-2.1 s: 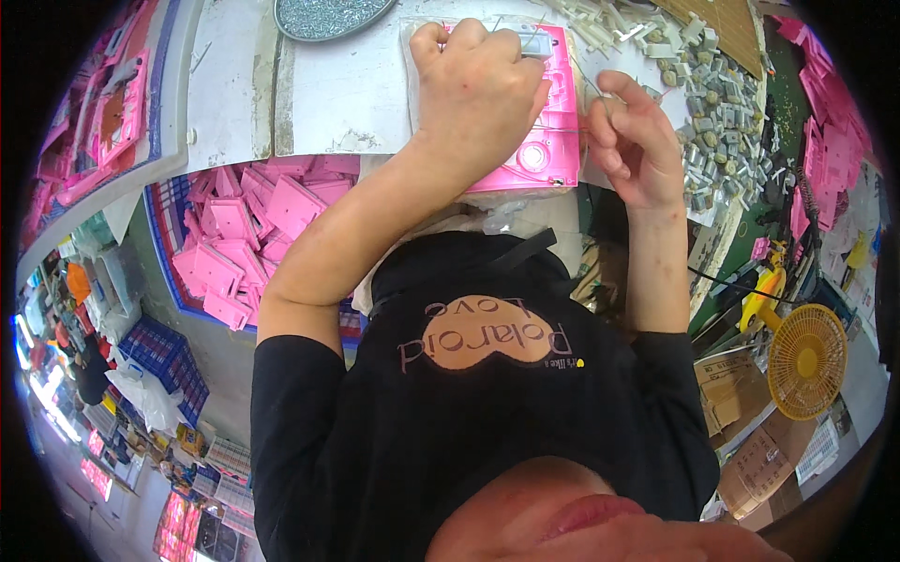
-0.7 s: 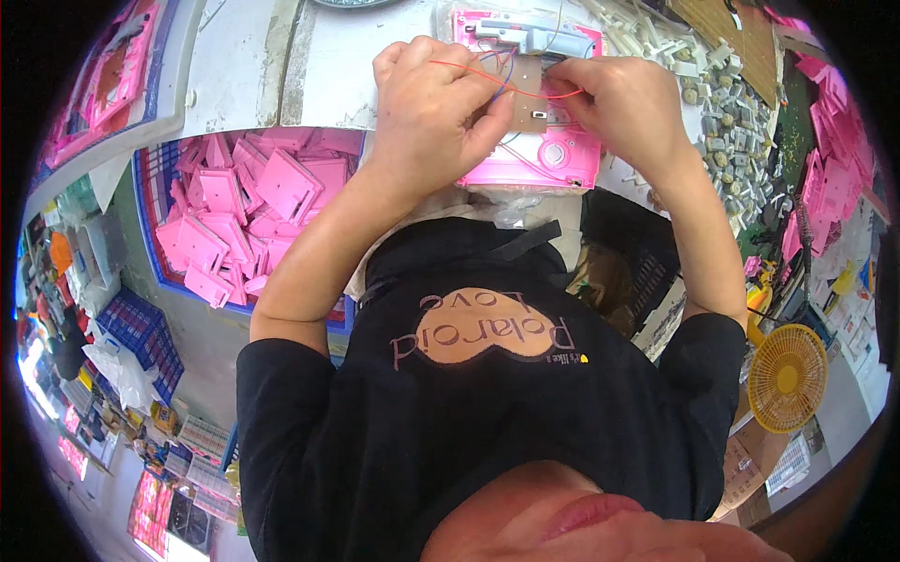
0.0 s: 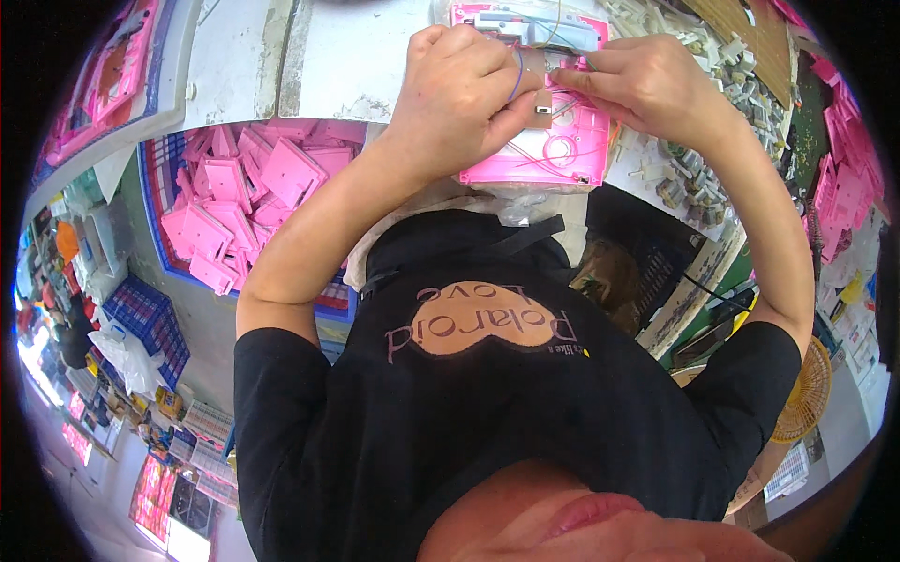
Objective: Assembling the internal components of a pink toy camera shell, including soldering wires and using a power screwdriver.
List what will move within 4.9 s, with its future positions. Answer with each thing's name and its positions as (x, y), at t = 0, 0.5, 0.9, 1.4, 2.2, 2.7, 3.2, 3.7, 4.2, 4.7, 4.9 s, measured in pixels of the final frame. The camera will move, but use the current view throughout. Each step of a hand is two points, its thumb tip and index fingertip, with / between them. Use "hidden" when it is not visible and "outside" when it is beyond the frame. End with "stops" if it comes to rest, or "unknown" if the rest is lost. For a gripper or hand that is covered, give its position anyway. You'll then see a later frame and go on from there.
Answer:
brown circuit board with wires: (523, 87) (520, 88) (502, 84) (502, 94) (499, 92) (507, 85) (507, 85) (513, 86) (513, 84) (551, 75) (551, 75)
small round black speaker: hidden hidden hidden hidden hidden hidden hidden (593, 121) (561, 150) stops
left hand: (523, 99)/(527, 88) (511, 104)/(513, 92) (558, 182)/(575, 141) (460, 181)/(454, 177) (475, 193)/(472, 170) (452, 183)/(459, 169) (448, 181)/(454, 167) (456, 179)/(463, 164) (456, 178)/(464, 162) (480, 22)/(483, 8) outside
right hand: (595, 96)/(556, 75) (594, 93)/(566, 76) (644, 204)/(617, 185) (519, 187)/(516, 138) (489, 185)/(482, 138) (753, 28)/(753, 13) unknown

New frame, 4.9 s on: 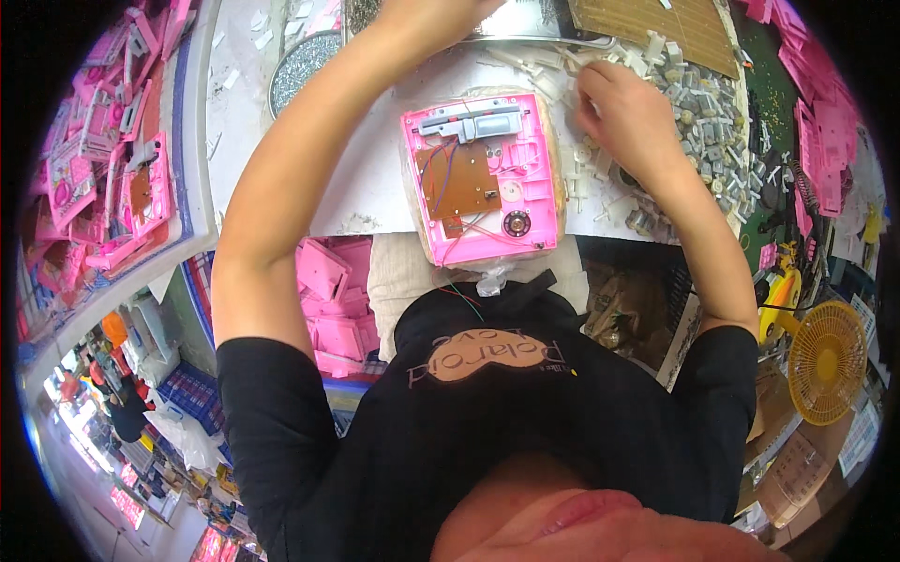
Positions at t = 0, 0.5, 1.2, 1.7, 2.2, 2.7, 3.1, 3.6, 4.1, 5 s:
white plastic push button: hidden (667, 113) (580, 281) (628, 256) (621, 222) (585, 196) (528, 194) (515, 194) (526, 193) (526, 193)
small silver motor: hidden hidden hidden hidden hidden hidden hidden hidden (615, 122) (652, 188)
small metal spring: hidden hidden (544, 271) (595, 244) (594, 195) (553, 187) (504, 191) hidden hidden hidden
left hand: outside/(468, 5) (516, 17)/(518, 13) (530, 216)/(541, 203) (528, 168)/(516, 163) (532, 174)/(514, 170) (524, 169)/(516, 160) (492, 164)/(488, 160) (494, 170)/(487, 166) (529, 167)/(529, 144) outside
right hand: (578, 99)/(584, 88) (640, 122)/(640, 80) (575, 290)/(564, 252) (618, 274)/(604, 230) (625, 240)/(613, 195) (595, 206)/(590, 177) (556, 200)/(536, 176) (528, 199)/(521, 181) (616, 134)/(620, 114) (643, 212)/(651, 166)

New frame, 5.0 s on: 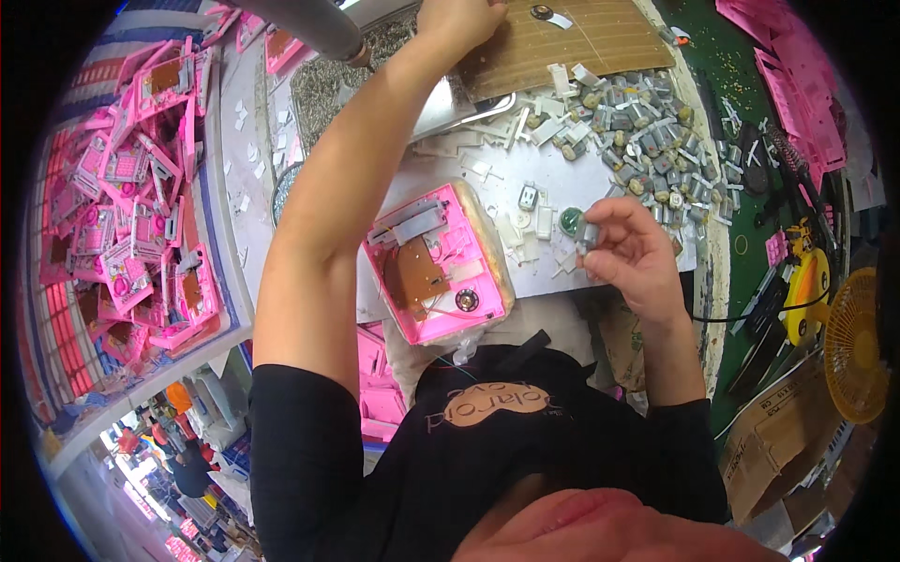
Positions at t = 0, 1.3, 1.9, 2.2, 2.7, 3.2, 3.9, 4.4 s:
small silver motor: (589, 235) (583, 213) (505, 282) (483, 285) (487, 304) (476, 319) (515, 237) (462, 237)
left hand: (499, 8)/(495, 5) (555, 26)/(560, 21) (484, 311)/(477, 281) (478, 311)/(466, 279) (468, 306)/(460, 291) (470, 318)/(458, 310) (471, 256)/(464, 244) (452, 298)/(450, 289)
right hand: (584, 262)/(584, 212) (600, 225)/(587, 196) (518, 302)/(496, 255) (494, 308)/(472, 264) (497, 305)/(479, 281) (493, 320)/(473, 312) (520, 248)/(513, 223) (470, 241)/(461, 217)

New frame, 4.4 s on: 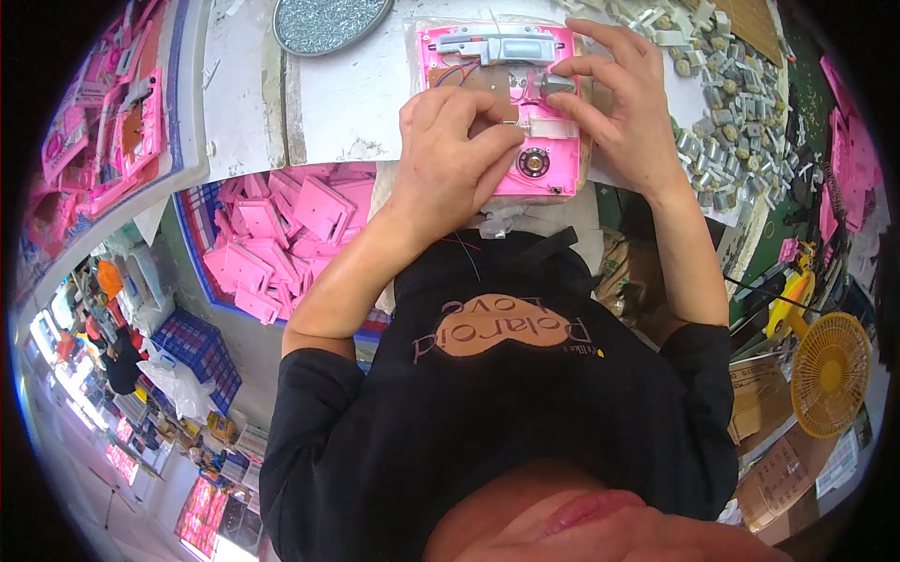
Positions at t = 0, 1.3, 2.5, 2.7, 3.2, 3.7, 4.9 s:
black-handled soldering iron: hidden hidden (829, 221) (839, 241) (818, 253) (661, 182) (656, 177)
left hand: (508, 155)/(514, 143) (479, 114)/(466, 107) (535, 85)/(538, 73) (532, 89)/(539, 73) (541, 93)/(538, 80) (549, 105)/(548, 100) (549, 104)/(548, 99)
right hand: (557, 98)/(559, 67) (507, 99)/(475, 75) (814, 240)/(815, 230) (832, 251)/(826, 241) (806, 294)/(816, 276) (648, 192)/(668, 167) (641, 188)/(661, 162)

